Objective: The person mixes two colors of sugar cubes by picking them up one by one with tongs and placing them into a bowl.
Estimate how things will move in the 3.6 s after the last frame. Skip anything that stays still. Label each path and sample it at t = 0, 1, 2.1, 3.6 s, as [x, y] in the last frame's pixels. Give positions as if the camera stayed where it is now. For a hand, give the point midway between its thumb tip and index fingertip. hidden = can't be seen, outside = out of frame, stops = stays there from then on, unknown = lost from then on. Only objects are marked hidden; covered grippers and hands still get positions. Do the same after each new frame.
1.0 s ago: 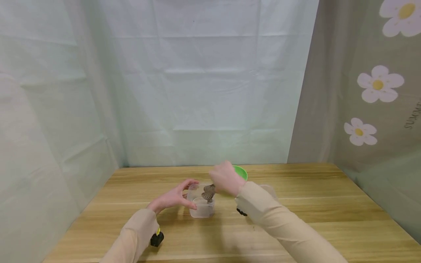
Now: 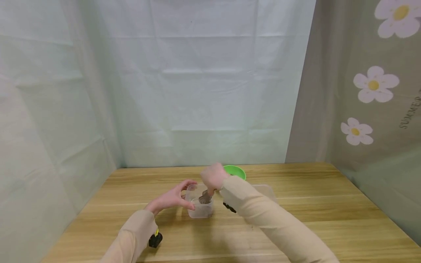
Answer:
metal tongs: [207, 196] [202, 197] [205, 194] [218, 180]
right hand: [205, 190] [201, 195] [206, 191] [220, 185]

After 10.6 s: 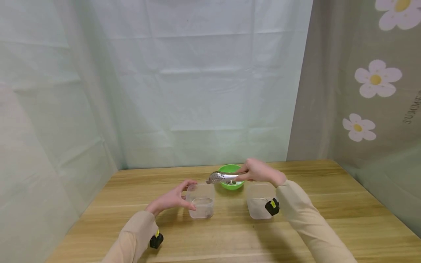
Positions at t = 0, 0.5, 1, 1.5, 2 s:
metal tongs: [223, 178] [241, 168] [248, 166] [242, 166] [225, 174]
right hand: [228, 181] [248, 174] [251, 173] [247, 170] [230, 178]

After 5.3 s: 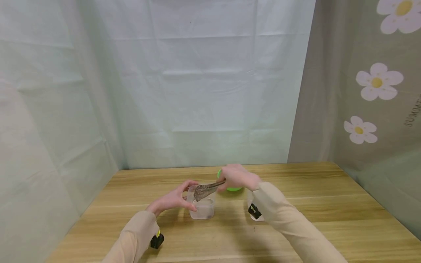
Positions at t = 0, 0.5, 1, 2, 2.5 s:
metal tongs: [209, 188] [213, 187] [228, 176] [239, 168] [233, 167]
right hand: [211, 193] [218, 191] [233, 180] [243, 176] [235, 172]

